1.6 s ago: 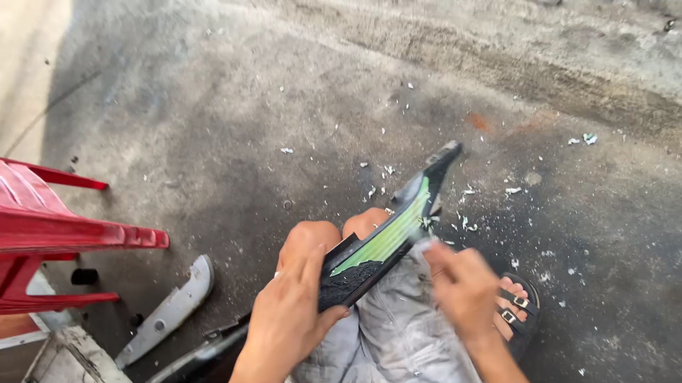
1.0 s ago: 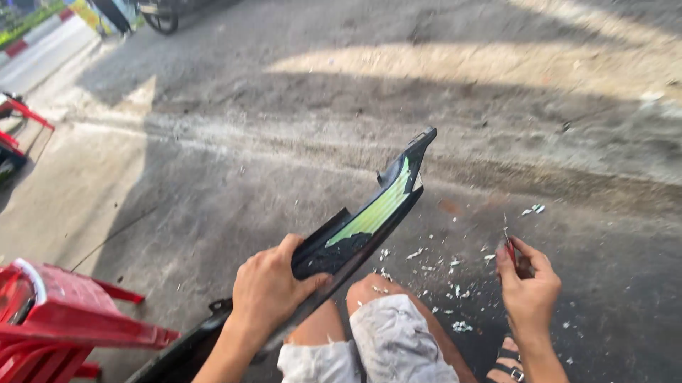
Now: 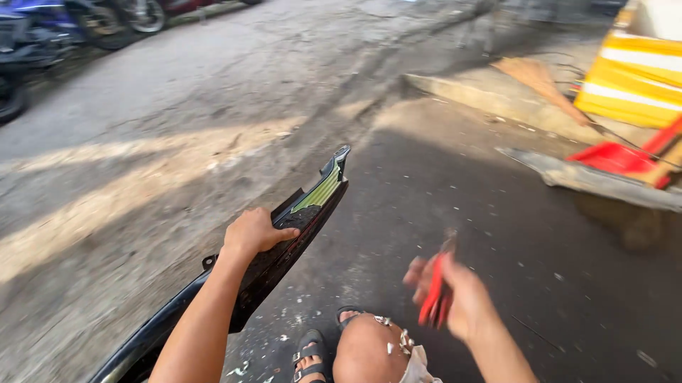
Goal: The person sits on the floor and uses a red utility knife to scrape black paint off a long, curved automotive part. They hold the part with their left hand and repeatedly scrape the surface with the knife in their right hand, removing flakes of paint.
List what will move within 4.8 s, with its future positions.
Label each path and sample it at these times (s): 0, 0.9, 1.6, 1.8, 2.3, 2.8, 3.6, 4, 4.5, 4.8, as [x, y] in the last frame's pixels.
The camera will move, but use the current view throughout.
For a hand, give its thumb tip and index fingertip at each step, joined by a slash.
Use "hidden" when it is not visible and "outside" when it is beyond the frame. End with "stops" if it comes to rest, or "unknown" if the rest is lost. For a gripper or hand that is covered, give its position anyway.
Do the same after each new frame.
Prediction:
long black fairing panel with green stripes: [266, 271] [340, 287] [343, 293] [347, 294] [352, 294] [359, 285] [350, 291] [353, 287] [359, 282] [351, 293]
red utility knife: [437, 282] [441, 295] [381, 271] [376, 270] [372, 269] [377, 267] [370, 268] [373, 266] [379, 260] [370, 269]
left hand: [297, 234]/[265, 236] [357, 271]/[341, 268] [368, 279]/[361, 258] [374, 273]/[363, 260] [374, 273]/[360, 266] [379, 271]/[357, 270] [375, 274]/[366, 261] [375, 270]/[364, 260] [379, 263]/[359, 265] [372, 274]/[366, 263]
right hand: [447, 258]/[432, 261] [436, 283]/[428, 295] [380, 276]/[381, 265] [378, 277]/[377, 271] [377, 276]/[375, 271] [380, 274]/[379, 270] [376, 275]/[372, 269] [378, 273]/[375, 269] [382, 268]/[381, 263] [375, 276]/[372, 270]

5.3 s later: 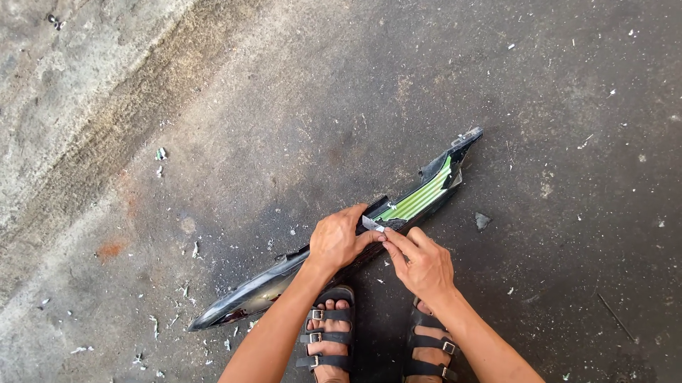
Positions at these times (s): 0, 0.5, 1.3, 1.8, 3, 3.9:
long black fairing panel with green stripes: [357, 261] [362, 258] [354, 262] [356, 264] [348, 272] [342, 278]
left hand: [382, 237]/[364, 207] [394, 230]/[359, 217] [381, 243]/[362, 210] [390, 234]/[361, 212] [384, 244]/[371, 211] [385, 246]/[364, 206]

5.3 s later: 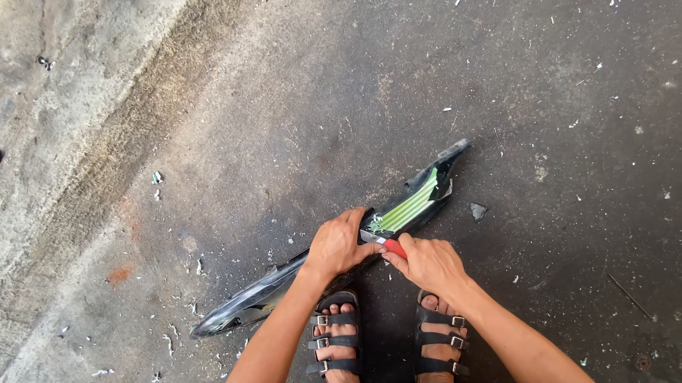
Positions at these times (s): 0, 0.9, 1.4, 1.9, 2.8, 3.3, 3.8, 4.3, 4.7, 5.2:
long black fairing panel with green stripes: [343, 279] [352, 272] [347, 280] [349, 278] [342, 272] [337, 265] [340, 256] [351, 244] [355, 268] [358, 268]
red utility knife: [392, 246] [402, 242] [396, 249] [397, 248] [421, 230] [394, 210] [382, 220] [380, 231] [375, 238] [371, 242]
left hand: [382, 250]/[361, 210] [391, 241]/[358, 220] [387, 248]/[370, 208] [388, 247]/[369, 213] [368, 259]/[354, 214] [358, 240]/[337, 206] [352, 235]/[324, 221] [363, 255]/[338, 206] [374, 249]/[338, 195] [364, 251]/[340, 206]
right hand: [391, 254]/[409, 252] [396, 250]/[417, 253] [391, 255]/[410, 255] [393, 255]/[413, 257] [405, 239]/[417, 232] [389, 218]/[390, 210] [394, 219]/[391, 204] [386, 242]/[380, 226] [379, 249]/[374, 235] [377, 251]/[373, 239]

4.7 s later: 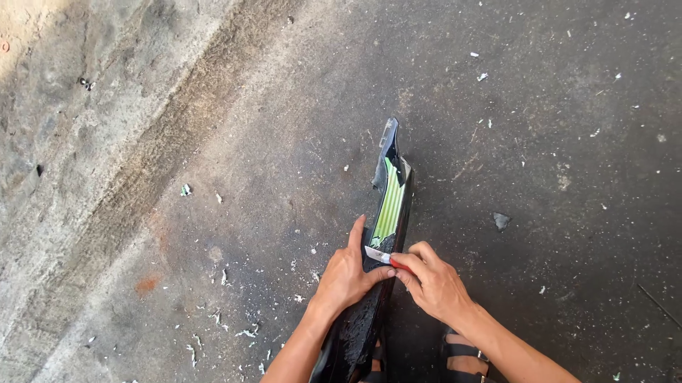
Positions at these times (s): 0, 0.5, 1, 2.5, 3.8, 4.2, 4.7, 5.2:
left hand: [395, 274]/[359, 217] [384, 274]/[361, 227] [387, 269]/[359, 235] [387, 264]/[360, 234] [390, 267]/[361, 247] [395, 258]/[358, 258] [387, 269]/[358, 254] [395, 258]/[358, 258]

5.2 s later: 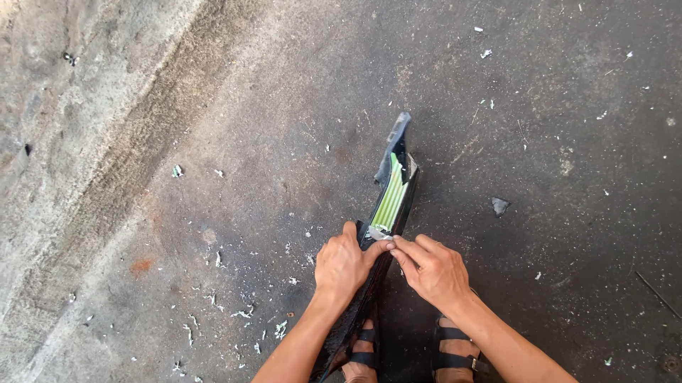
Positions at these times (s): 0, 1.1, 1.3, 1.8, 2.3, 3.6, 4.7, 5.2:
red utility knife: [389, 238] [383, 248] [384, 242] [383, 246] [385, 249] [386, 243] [387, 250] [383, 257]
left hand: [393, 244]/[356, 244] [390, 254]/[363, 246] [391, 248]/[361, 247] [391, 252]/[361, 245] [389, 254]/[365, 243] [393, 250]/[360, 249] [392, 256]/[357, 257] [391, 264]/[360, 253]
right hand: [397, 252]/[393, 243] [393, 260]/[387, 251] [394, 254]/[389, 245] [393, 260]/[389, 251] [395, 261]/[394, 250] [396, 257]/[393, 249] [395, 263]/[393, 255] [393, 269]/[388, 263]

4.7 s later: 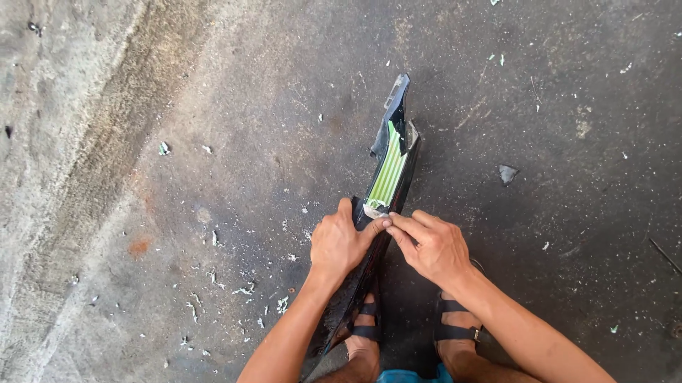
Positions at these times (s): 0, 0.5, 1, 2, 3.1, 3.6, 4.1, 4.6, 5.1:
long black fairing panel with green stripes: [375, 245] [371, 247] [373, 249] [373, 246] [373, 247] [375, 245] [373, 247] [373, 224] [375, 229]
red utility knife: [384, 215] [379, 223] [380, 220] [383, 217] [382, 219] [383, 215] [382, 219] [410, 205] [428, 219]
left hand: [389, 220]/[353, 223] [388, 229]/[356, 218] [387, 228]/[353, 222] [389, 222]/[352, 224] [388, 226]/[349, 222] [389, 221]/[353, 222] [388, 225]/[349, 225] [392, 231]/[356, 222] [365, 188]/[359, 211]
right hand: [392, 227]/[390, 219] [391, 235]/[386, 228] [390, 232]/[385, 225] [393, 230]/[389, 223] [393, 231]/[390, 223] [391, 227]/[390, 219] [395, 230]/[388, 222] [415, 212]/[407, 205] [421, 210]/[419, 200]

